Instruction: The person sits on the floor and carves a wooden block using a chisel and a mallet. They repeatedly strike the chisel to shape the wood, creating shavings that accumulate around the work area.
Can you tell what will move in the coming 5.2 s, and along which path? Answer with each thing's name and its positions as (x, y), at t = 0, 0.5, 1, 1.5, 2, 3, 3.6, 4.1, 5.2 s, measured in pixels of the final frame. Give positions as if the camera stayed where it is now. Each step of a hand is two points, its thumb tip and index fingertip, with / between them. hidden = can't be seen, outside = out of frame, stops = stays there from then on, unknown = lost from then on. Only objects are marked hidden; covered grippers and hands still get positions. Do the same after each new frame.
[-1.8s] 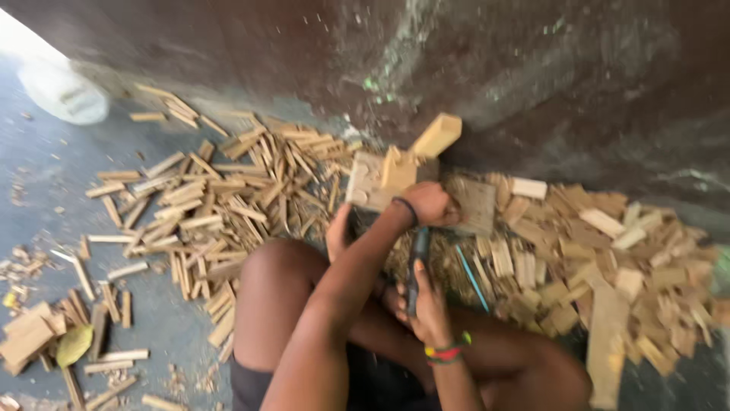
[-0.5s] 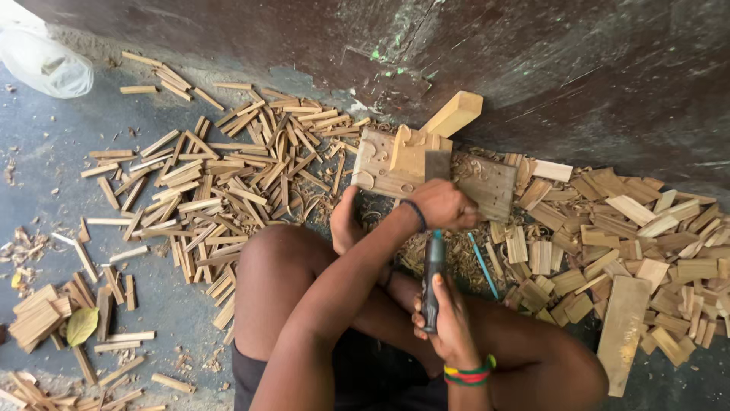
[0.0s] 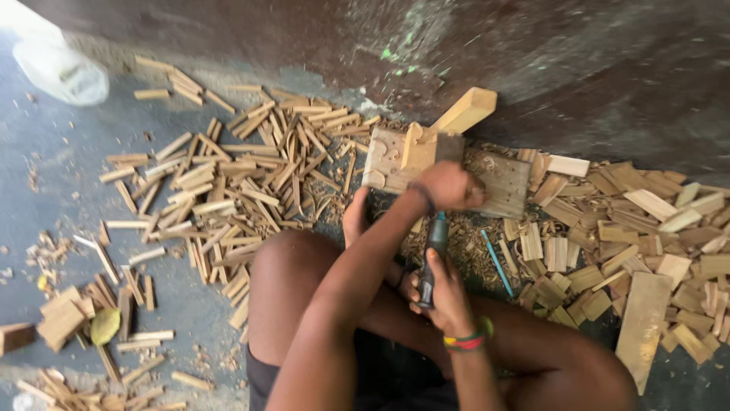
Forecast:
wide chisel with teal neck and dark handle: (440, 218) (455, 246) (486, 269) (484, 270) (490, 280) (455, 282) (452, 282) (448, 265) (461, 280)
left hand: (484, 203)/(468, 203) (482, 235)/(459, 227) (442, 194)/(445, 175) (446, 196)/(444, 177) (456, 195)/(450, 147) (499, 280)/(479, 266) (494, 268)/(479, 261) (488, 259)/(489, 253) (504, 283)/(482, 267)
right hand: (430, 258)/(424, 265) (447, 283)/(434, 279) (465, 305)/(461, 305) (481, 314)/(461, 300) (469, 321)/(471, 313) (464, 336)/(467, 305) (468, 333)/(465, 305) (453, 318)/(458, 292) (472, 327)/(474, 298)

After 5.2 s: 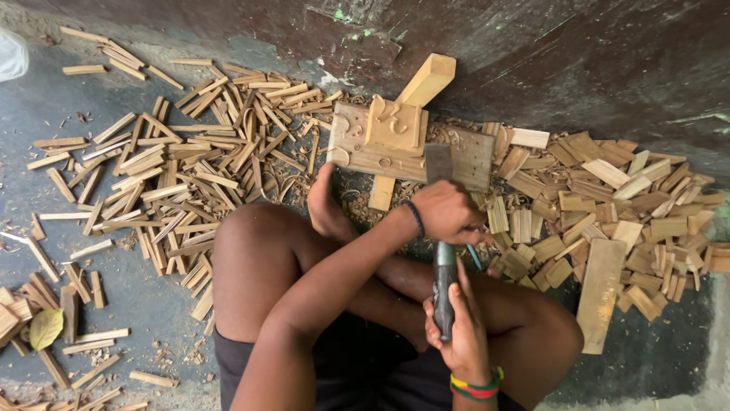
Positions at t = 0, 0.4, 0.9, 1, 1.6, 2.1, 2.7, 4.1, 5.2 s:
wide chisel with teal neck and dark handle: (445, 242) (437, 246) (436, 243) (438, 241) (432, 229) (431, 224) (428, 201) (432, 217) (432, 212)
left hand: (487, 241)/(465, 227) (477, 238)/(460, 233) (477, 234)/(460, 229) (476, 232)/(461, 228) (469, 218)/(461, 216) (469, 215)/(458, 211) (467, 188)/(448, 185) (469, 206)/(449, 204) (470, 198)/(456, 194)
right hand: (457, 286)/(458, 260) (450, 290)/(449, 263) (449, 287)/(449, 261) (449, 287)/(449, 260) (437, 273)/(441, 248) (434, 264)/(438, 240) (436, 241)/(436, 214) (440, 264)/(440, 238) (439, 259)/(444, 231)

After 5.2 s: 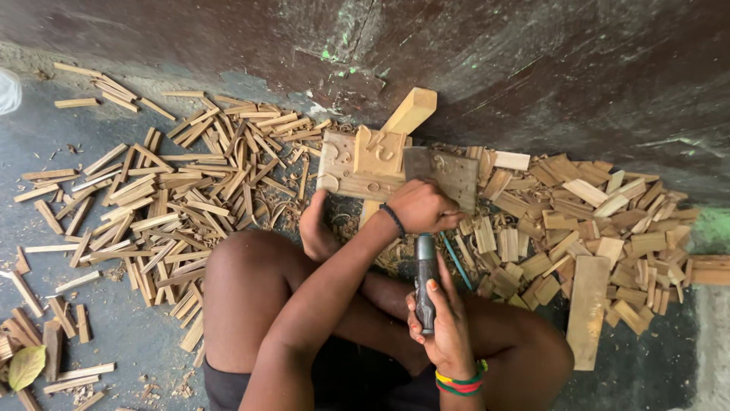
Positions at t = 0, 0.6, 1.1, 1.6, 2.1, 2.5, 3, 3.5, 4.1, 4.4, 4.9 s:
wide chisel with teal neck and dark handle: (424, 235) (419, 229) (408, 224) (411, 223) (413, 216) (486, 221) (463, 236) (422, 236) (415, 229) (420, 215) (472, 222)
small narrow wooden strip: (408, 144) (408, 144) hidden hidden hidden (413, 162) (410, 151) stops
left hand: (461, 221)/(447, 217) (454, 213)/(432, 212) (432, 214)/(434, 208) (444, 207)/(432, 206) (450, 199)/(437, 198) (400, 184)/(394, 167) (398, 174)/(395, 148) (447, 231)/(438, 202) (451, 211)/(445, 210) (451, 205)/(451, 204) (405, 193)/(403, 179)
right hand: (432, 283)/(437, 254) (422, 278)/(430, 251) (407, 264)/(412, 243) (410, 266)/(418, 242) (407, 259)/(412, 238) (477, 264)/(473, 252) (456, 283)/(462, 257) (426, 281)/(430, 254) (418, 268)/(422, 244) (410, 251)/(410, 245) (463, 270)/(451, 272)

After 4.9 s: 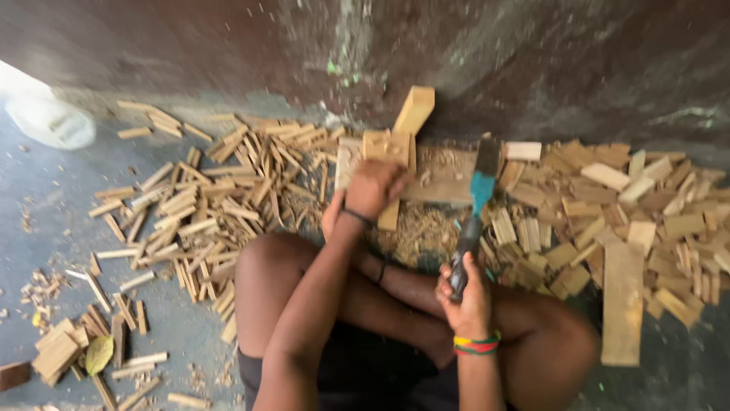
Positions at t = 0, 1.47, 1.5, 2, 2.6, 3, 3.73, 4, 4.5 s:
wide chisel with teal neck and dark handle: (476, 212) (439, 246) (436, 248) (420, 244) (416, 242) (416, 221) (459, 218) (465, 237) (463, 238)
left hand: (408, 186)/(405, 174) (462, 225)/(460, 188) (466, 230)/(466, 195) (459, 225)/(445, 221) (454, 220)/(442, 220) (450, 200)/(447, 201) (445, 206)/(441, 197) (401, 174)/(398, 150) (397, 172)/(394, 156)
right hand: (470, 258)/(459, 262) (441, 290)/(445, 270) (439, 291)/(442, 271) (432, 283)/(428, 264) (420, 280)/(420, 263) (415, 257)/(419, 243) (467, 261)/(446, 268) (470, 275)/(457, 281) (462, 278)/(455, 270)

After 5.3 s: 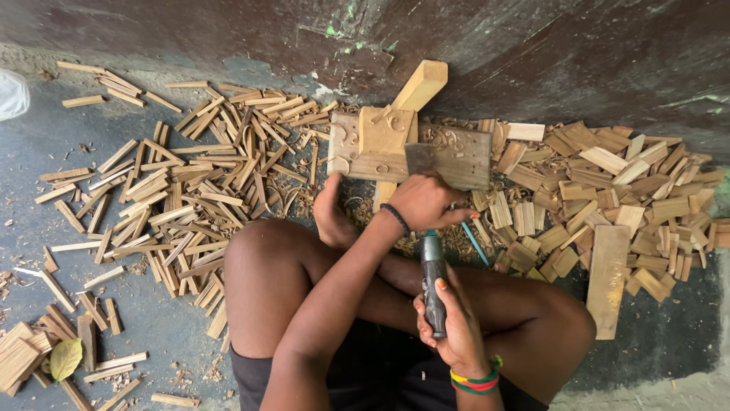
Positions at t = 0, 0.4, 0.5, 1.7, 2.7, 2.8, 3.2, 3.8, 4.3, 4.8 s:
wide chisel with teal neck and dark handle: (430, 234) (429, 231) (425, 228) (440, 191) (418, 188) (414, 200) (478, 210) (493, 224) stops
left hand: (473, 216)/(459, 207) (466, 205)/(448, 204) (465, 202)/(439, 202) (479, 171)/(475, 166) (454, 171)/(434, 170) (458, 164)/(444, 161) (427, 170)/(426, 165) (412, 152)/(401, 126) (403, 144)/(394, 136) (411, 144)/(394, 134)
right hand: (441, 280)/(432, 258) (435, 277)/(430, 256) (430, 277)/(429, 253) (450, 234)/(431, 254) (417, 232)/(410, 236) (417, 234)/(409, 237) (479, 260)/(468, 257) (484, 261)/(476, 259) stops

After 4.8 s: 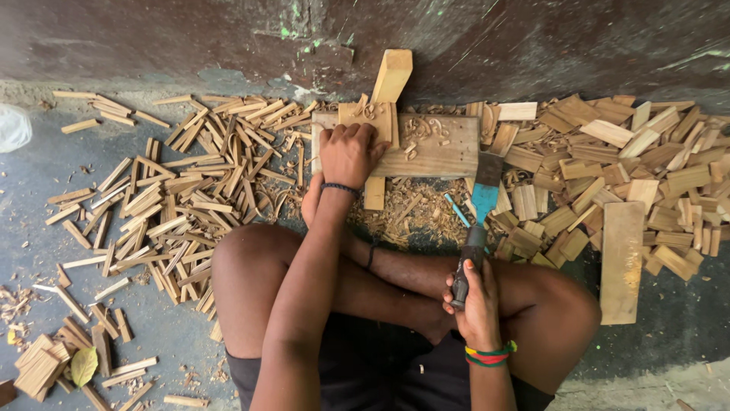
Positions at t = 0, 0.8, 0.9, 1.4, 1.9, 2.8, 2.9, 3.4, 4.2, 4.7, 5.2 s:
wide chisel with teal neck and dark handle: (479, 223) (421, 234) (418, 235) (412, 231) (408, 218) (455, 211) (461, 220) (462, 230) (413, 232) (412, 230) (404, 227)
left hand: (387, 146)/(370, 137) (463, 223)/(439, 214) (459, 220)/(438, 213) (451, 214)/(434, 214) (442, 193)/(429, 192) (394, 153)/(388, 136) (386, 148)/(380, 121) (382, 151)/(380, 134) (450, 217)/(430, 210) (442, 209)/(435, 203) (439, 208)/(419, 210)
right hand: (469, 263)/(467, 259) (436, 279)/(421, 280) (432, 278)/(419, 283) (428, 279)/(417, 283) (412, 255)/(405, 263) (453, 255)/(443, 257) (458, 262)/(449, 263) (458, 272)/(451, 277) (432, 276)/(418, 289) (429, 275)/(415, 290) (410, 271)/(401, 281)

